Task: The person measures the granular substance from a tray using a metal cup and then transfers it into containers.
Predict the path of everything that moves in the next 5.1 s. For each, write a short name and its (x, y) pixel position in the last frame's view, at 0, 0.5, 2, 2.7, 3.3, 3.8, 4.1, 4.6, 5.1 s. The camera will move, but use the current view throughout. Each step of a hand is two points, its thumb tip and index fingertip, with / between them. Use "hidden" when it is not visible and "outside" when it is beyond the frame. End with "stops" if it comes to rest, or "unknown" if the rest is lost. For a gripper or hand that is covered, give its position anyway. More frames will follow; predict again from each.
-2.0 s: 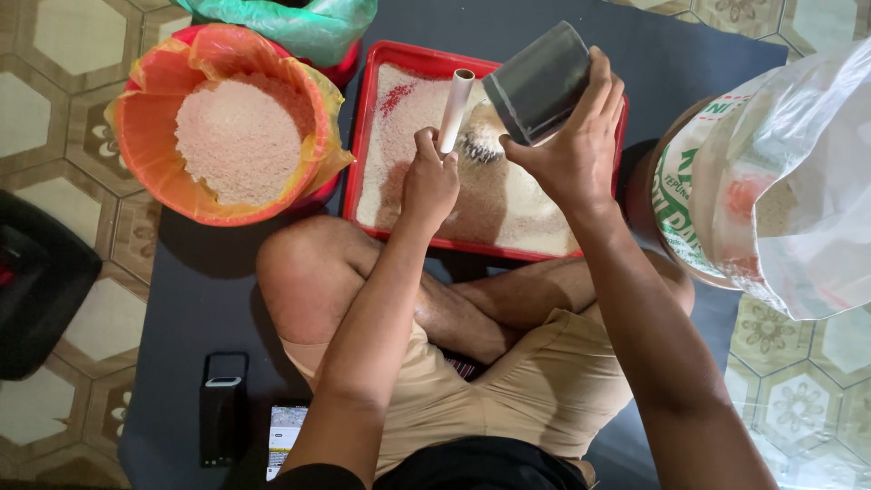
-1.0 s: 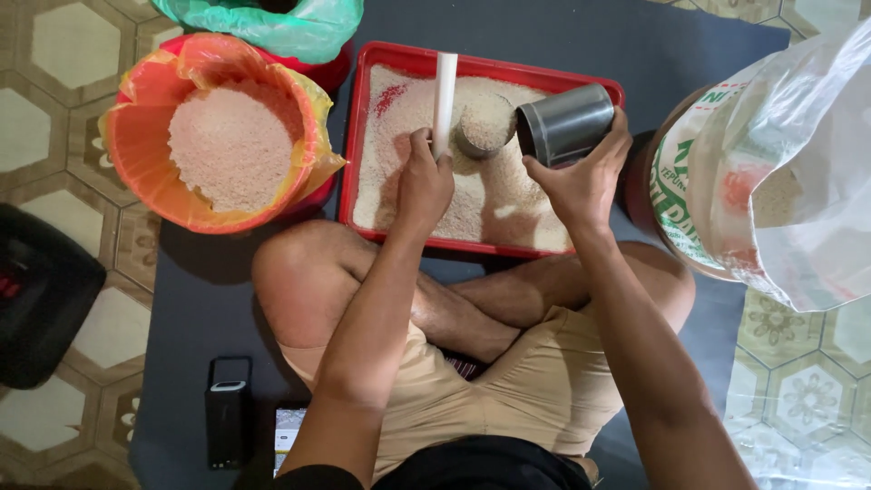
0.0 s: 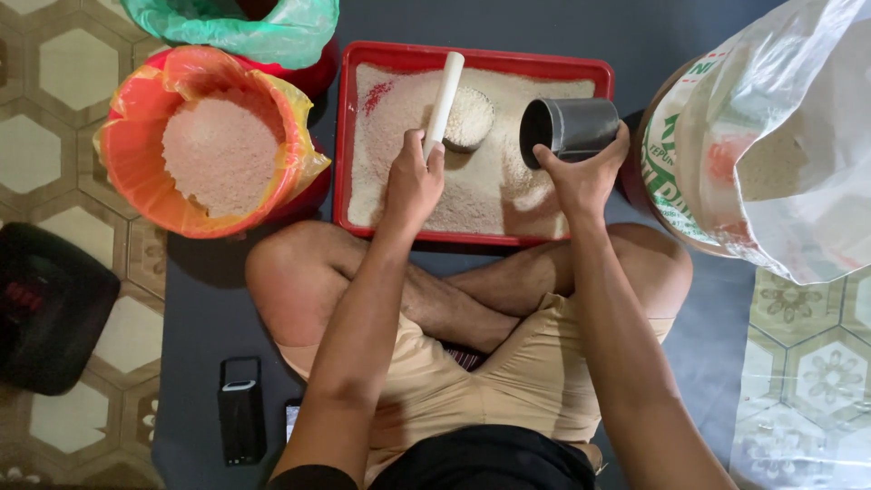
white plastic pipe: (442, 105) (451, 115) (476, 127) (452, 108) (460, 131) (465, 125) (441, 103) (466, 142) (482, 220)
left hand: (443, 148)/(429, 135) (450, 156)/(437, 144) (451, 162)/(448, 145) (438, 146)/(431, 129) (439, 158)/(436, 143) (440, 155)/(437, 139) (428, 145)/(422, 127) (445, 163)/(442, 150) (465, 221)/(461, 208)
right hand: (537, 151)/(621, 121) (533, 145)/(613, 124) (528, 149)/(600, 131) (526, 153)/(597, 131) (525, 153)/(599, 131) (527, 151)/(600, 132) (527, 152)/(600, 131) (527, 151)/(600, 132) (536, 141)/(610, 128)

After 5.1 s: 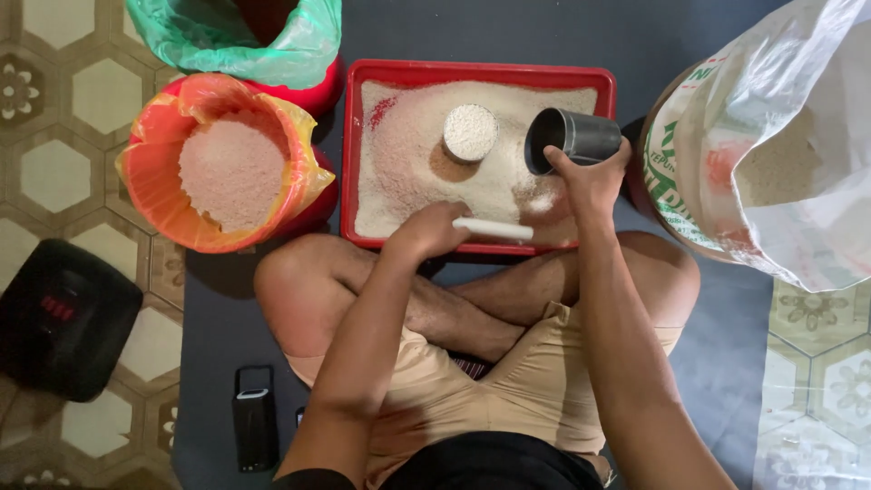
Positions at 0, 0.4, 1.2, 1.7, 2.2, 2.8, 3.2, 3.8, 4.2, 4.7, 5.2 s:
large metal cup: (573, 140) (573, 134) (563, 134) (558, 134) (555, 134) (555, 137) (557, 138) (563, 143) (567, 141) (569, 136) (532, 98)
small metal measuring cup: (468, 135) (468, 135) (395, 97) (210, 130) (219, 143) (224, 143) (220, 145) (242, 144) (280, 119) (409, 163) (419, 172)
left hand: (469, 231)/(467, 217) (486, 165)/(439, 122) (431, 107)/(351, 67) (208, 103)/(141, 122) (183, 122)/(171, 133) (171, 128)/(175, 131) (163, 133)/(167, 137) (198, 125)/(189, 130) (242, 116)/(223, 102) (387, 145)/(394, 149) (421, 172)/(383, 161)
right hand: (542, 150)/(618, 136) (544, 143)/(620, 128) (543, 145)/(603, 127) (531, 150)/(599, 130) (529, 149)/(597, 130) (530, 153)/(600, 133) (531, 153)/(601, 133) (534, 157)/(602, 137) (542, 154)/(611, 138) (542, 152)/(613, 129) (513, 137)/(566, 68)

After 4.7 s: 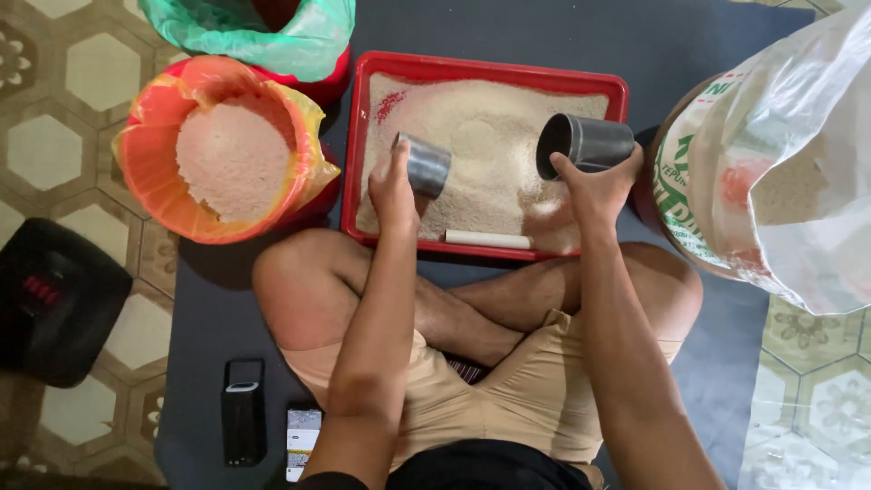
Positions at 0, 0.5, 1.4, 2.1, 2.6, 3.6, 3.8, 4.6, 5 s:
large metal cup: (585, 146) (550, 104) (545, 157) (568, 147) (571, 131) (564, 134) stops
small metal measuring cup: (422, 165) (431, 174) (475, 159) (466, 160) (468, 161) (490, 156) stops
left hand: (401, 145)/(406, 149) (432, 175)/(392, 160) (491, 164)/(454, 168) (487, 200)/(449, 152) (482, 186)/(485, 183) (469, 234)/(467, 217) (468, 242)/(468, 228) (456, 243)/(460, 231) (453, 234)/(454, 219)
right hand: (557, 161)/(630, 141) (527, 142)/(588, 76) (537, 160)/(561, 163) (570, 148)/(582, 159) (570, 139)/(598, 143) (529, 158)/(617, 131) (528, 158)/(624, 133) (517, 164)/(617, 133) (517, 166)/(618, 133)

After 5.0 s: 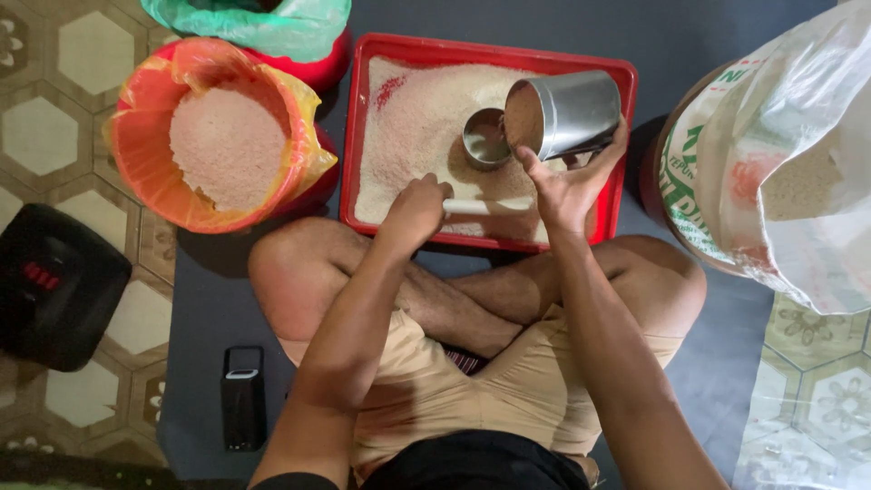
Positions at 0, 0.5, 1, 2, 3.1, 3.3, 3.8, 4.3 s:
white plastic pipe: (485, 207) (470, 193) (471, 197) (455, 163) stops
left hand: (447, 217)/(448, 202) (435, 218)/(438, 197) (437, 215)/(441, 195) (459, 185)/(462, 171) (464, 162)/(463, 157) (462, 164)/(463, 157) (456, 165)/(458, 155) (453, 165)/(456, 158)
right hand: (513, 148)/(621, 115) (507, 152)/(619, 117) (505, 151)/(615, 115) (494, 158)/(606, 114) (494, 160)/(603, 111) (492, 159)/(606, 110) stops

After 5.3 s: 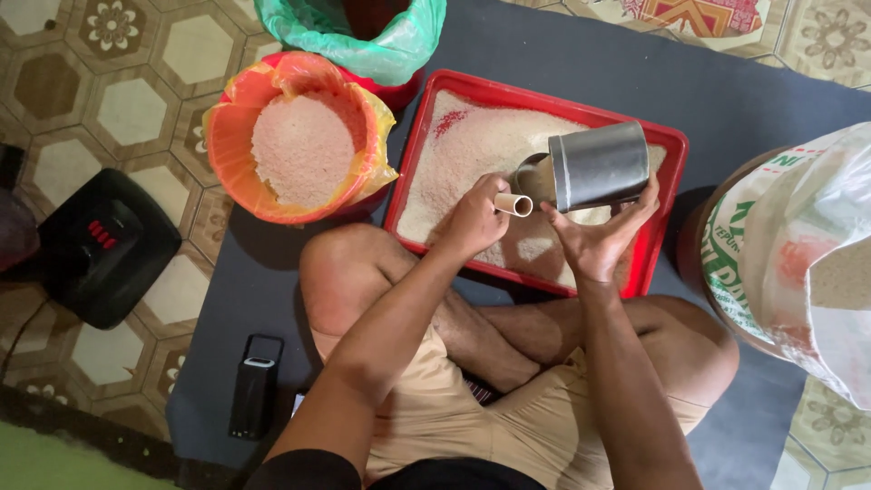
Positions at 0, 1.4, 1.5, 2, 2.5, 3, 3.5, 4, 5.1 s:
white plastic pipe: (510, 203) (513, 201) (512, 201) (515, 202) (515, 193) (512, 155) (498, 141) (507, 180) (542, 187)
large metal cup: (597, 166) (618, 161) (646, 161) (616, 188) (645, 174) (573, 153) (644, 182) (640, 196) (633, 193)
left hand: (504, 202)/(506, 196) (500, 203)/(505, 194) (500, 204)/(505, 194) (506, 201)/(508, 192) (504, 196)/(506, 187) (504, 195)/(497, 183) (498, 190)/(491, 170) (515, 213)/(497, 184) (536, 217)/(518, 218)
right hand: (535, 201)/(658, 172) (559, 186)/(673, 170) (579, 185)/(693, 176) (571, 212)/(659, 182) (600, 193)/(697, 179) (535, 201)/(623, 145) (588, 206)/(699, 189) (612, 199)/(688, 214) (614, 197)/(682, 210)

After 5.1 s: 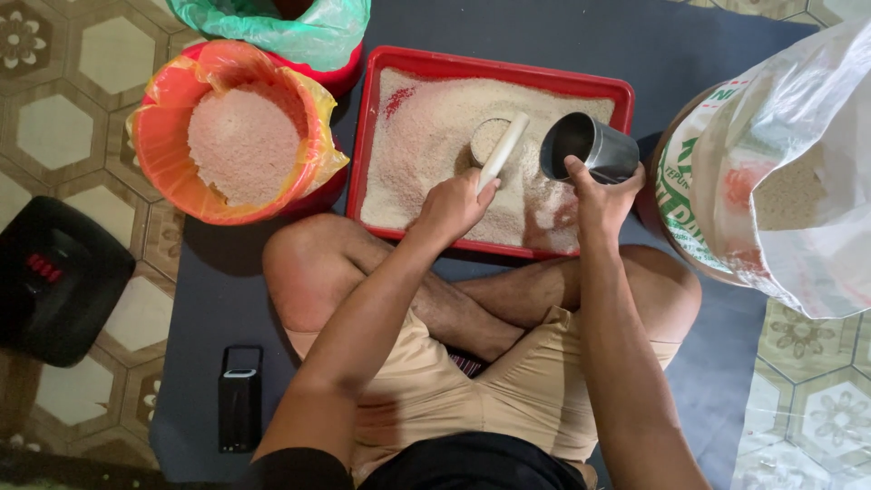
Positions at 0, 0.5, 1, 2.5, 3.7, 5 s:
white plastic pipe: (502, 154) (511, 171) (486, 146) (499, 229) (493, 227) (488, 233)
left hand: (501, 184)/(483, 189) (496, 194)/(479, 196) (482, 179)/(462, 182) (464, 236)/(470, 219) (464, 237)/(463, 222) (474, 237)/(457, 221)
right hand: (572, 155)/(636, 160) (574, 156)/(629, 158) (575, 152)/(635, 158) (574, 151)/(629, 155) (572, 149)/(626, 153) (566, 152)/(618, 154)

